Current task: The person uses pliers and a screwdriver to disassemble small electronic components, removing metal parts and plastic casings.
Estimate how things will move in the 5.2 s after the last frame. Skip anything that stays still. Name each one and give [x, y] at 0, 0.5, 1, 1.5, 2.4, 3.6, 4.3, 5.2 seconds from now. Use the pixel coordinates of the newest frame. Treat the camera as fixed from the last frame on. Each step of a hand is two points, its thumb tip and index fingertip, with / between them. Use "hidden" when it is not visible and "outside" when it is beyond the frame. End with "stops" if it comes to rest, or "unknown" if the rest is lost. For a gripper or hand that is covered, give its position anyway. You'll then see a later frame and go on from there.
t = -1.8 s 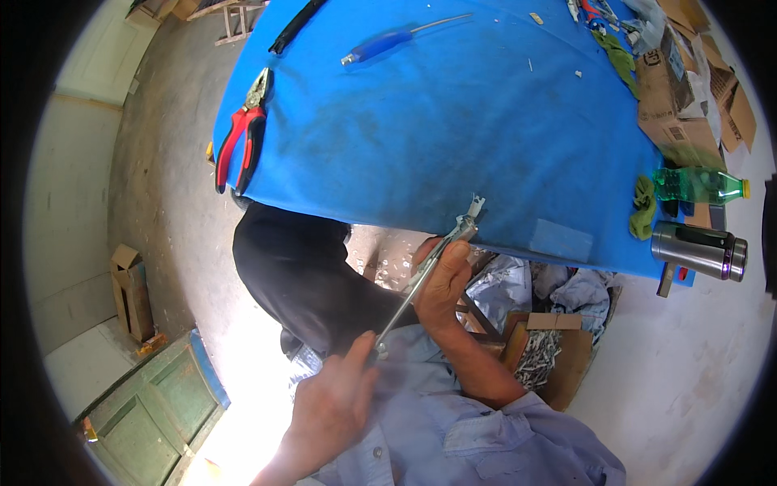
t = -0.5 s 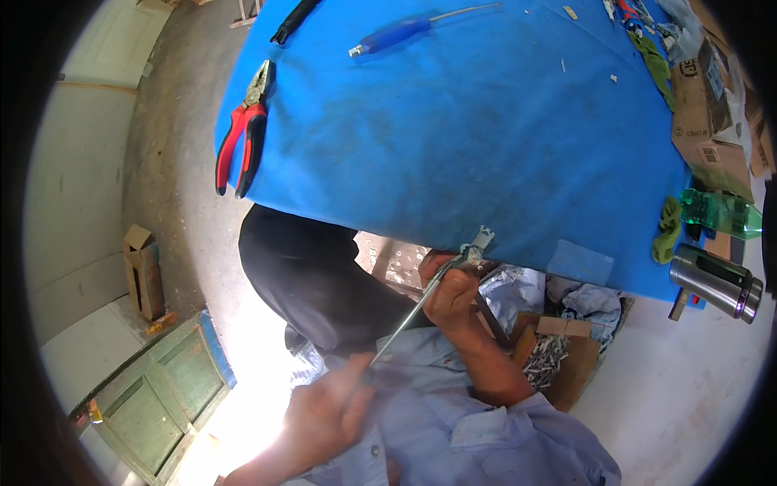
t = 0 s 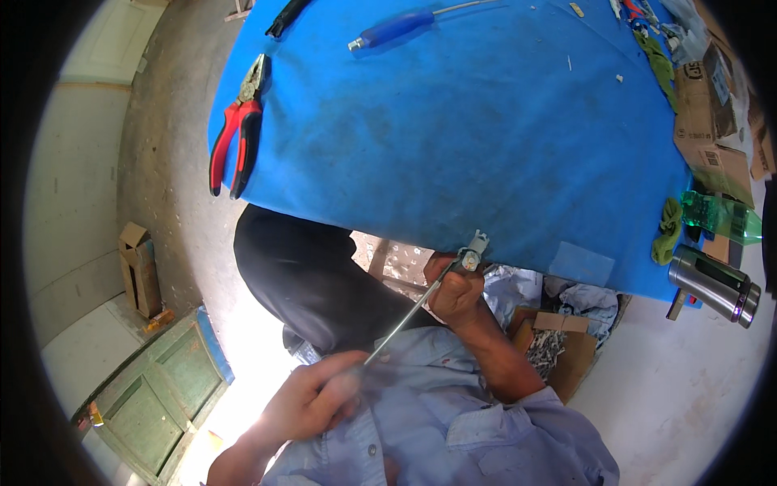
teal-handled screwdriver: [382, 345] [385, 344] [384, 343] [393, 342] [395, 344] [399, 338] stops
small forked metal bracket: [478, 243] [487, 230] [494, 225] [504, 235] [500, 227] [496, 223] [497, 223] [491, 218]
left hand: [355, 377]/[367, 367] [353, 361]/[384, 364] [367, 377]/[370, 343] [384, 381]/[377, 344] [378, 380]/[381, 348] [381, 373]/[381, 342] [385, 370]/[382, 339] [369, 355]/[391, 347]
right hand: [444, 269]/[433, 278] [457, 271]/[439, 272] [472, 264]/[441, 258] [487, 262]/[438, 258] [502, 265]/[447, 272] [505, 258]/[448, 272] [501, 258]/[445, 271] [496, 248]/[446, 275]

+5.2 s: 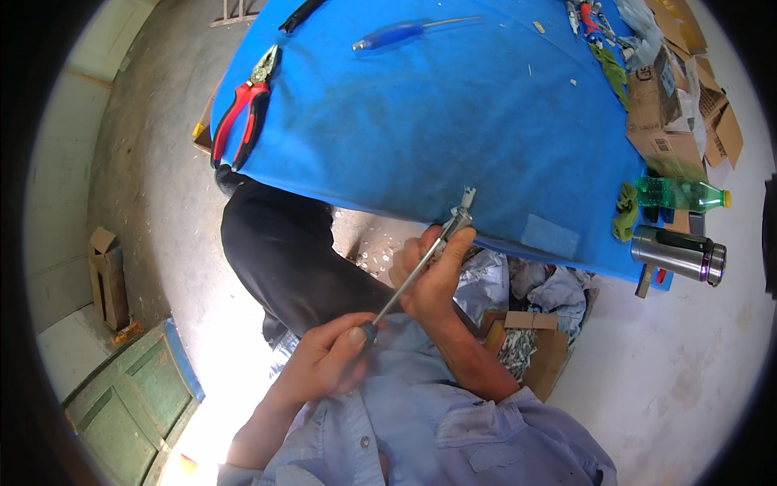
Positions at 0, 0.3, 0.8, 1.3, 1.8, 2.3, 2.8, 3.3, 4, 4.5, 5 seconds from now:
metal and white plastic component: [447, 234] [441, 237] [438, 238] [442, 233] [443, 229] [434, 242] [449, 225] [450, 226] [447, 228] [441, 242] [445, 253]
left hand: [359, 330]/[378, 327] [354, 348]/[359, 319] [366, 349]/[362, 319] [364, 341]/[364, 317] [359, 324]/[377, 320] [373, 341]/[366, 310] [379, 347]/[371, 310] [375, 338]/[383, 323] [379, 344]/[371, 311] [383, 327]/[396, 318] [368, 335]/[375, 317]
right hand: [471, 225]/[427, 254] [466, 231]/[421, 254] [467, 231]/[419, 250] [462, 226]/[420, 253] [465, 218]/[423, 240] [469, 217]/[424, 232] [466, 219]/[429, 245] [468, 219]/[432, 246] [462, 221]/[427, 246] [457, 236]/[425, 258] [460, 246]/[429, 257]

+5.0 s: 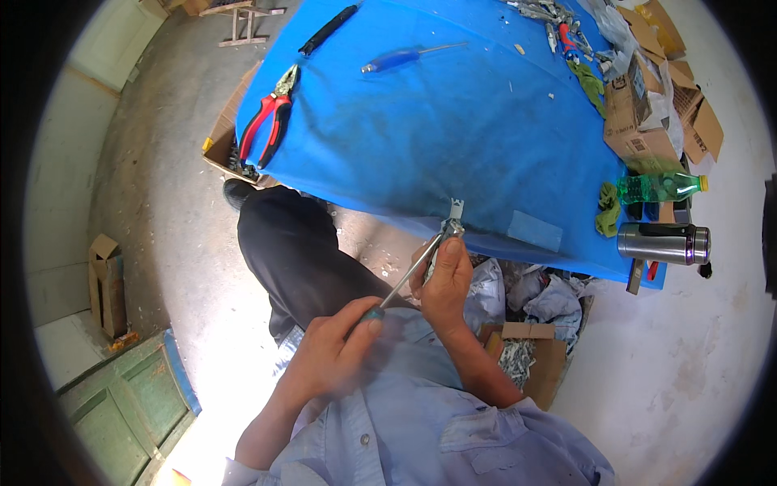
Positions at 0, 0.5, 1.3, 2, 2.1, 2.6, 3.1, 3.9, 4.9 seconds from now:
teal-handled screwdriver: [388, 299] [369, 309] [381, 323] [354, 312] [353, 311] [350, 307] [363, 309] [349, 302] [345, 297]
metal and white plastic component: [442, 247] [431, 252] [435, 258] [416, 270] [417, 269] [421, 266] [421, 266] [494, 260] [501, 281]
small forked metal bracket: [455, 210] [432, 209] [448, 215] [430, 216] [430, 216] [396, 254] [380, 238] [455, 220] [469, 243]
left hand: [374, 320]/[379, 306] [363, 332]/[362, 309] [382, 349]/[372, 318] [352, 338]/[346, 308] [348, 338]/[343, 308] [349, 336]/[342, 307] [359, 336]/[354, 307] [341, 329]/[339, 306] [337, 324]/[334, 301]
right hand: [454, 239]/[427, 252] [445, 241]/[425, 257] [436, 241]/[427, 245] [424, 245]/[409, 252] [425, 247]/[409, 250] [435, 237]/[409, 239] [403, 266]/[403, 246] [456, 258]/[473, 240] [474, 276]/[484, 260]

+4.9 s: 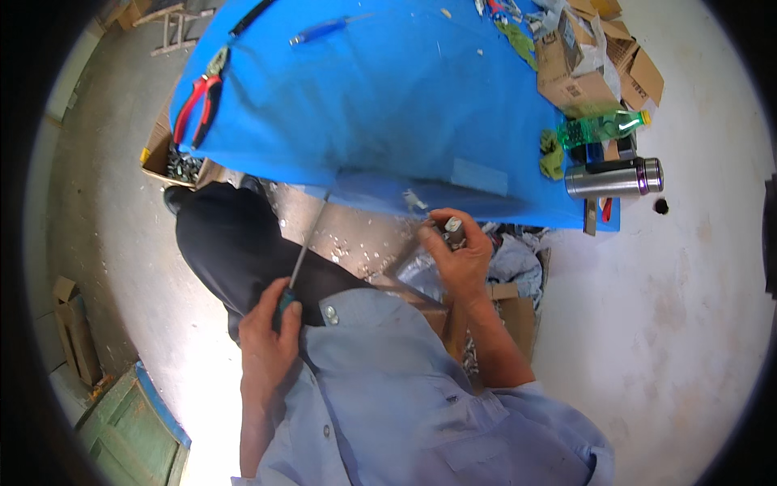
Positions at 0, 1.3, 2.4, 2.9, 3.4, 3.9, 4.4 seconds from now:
teal-handled screwdriver: [295, 275] [244, 123] [273, 31] stops
metal and white plastic component: [454, 233] [429, 229] [382, 70] [387, 62] [390, 67] [392, 70] [388, 62]
left hand: [293, 306]/[285, 283] [236, 174]/[220, 142] [355, 77]/[360, 43] [366, 86]/[368, 63] [377, 82]/[380, 62] [380, 79]/[379, 60] [370, 74]/[364, 69]
right hand: [425, 233]/[433, 215] [425, 216]/[406, 216] [394, 61]/[391, 58] [407, 45]/[392, 56] [406, 38]/[402, 73] [410, 34]/[406, 74] [400, 39]/[388, 53]

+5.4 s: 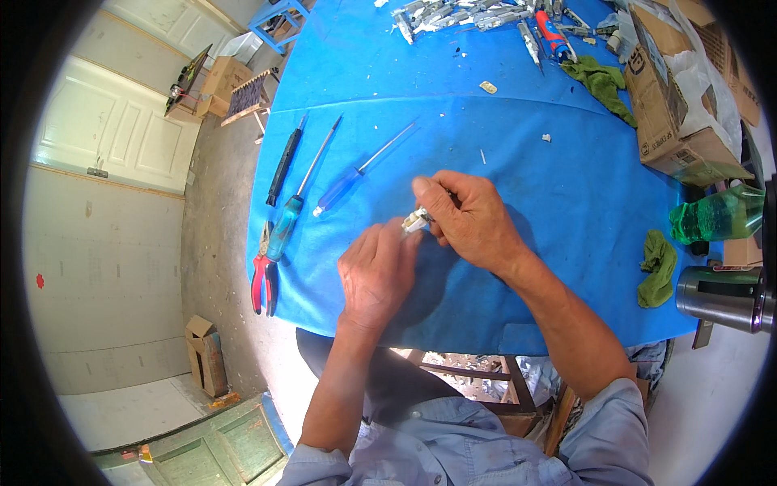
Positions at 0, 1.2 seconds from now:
metal and white plastic component: [420, 219] [373, 328]
left hand: [414, 237]/[403, 228] [368, 343]/[351, 354]
right hand: [418, 186]/[429, 214] [381, 334]/[376, 320]

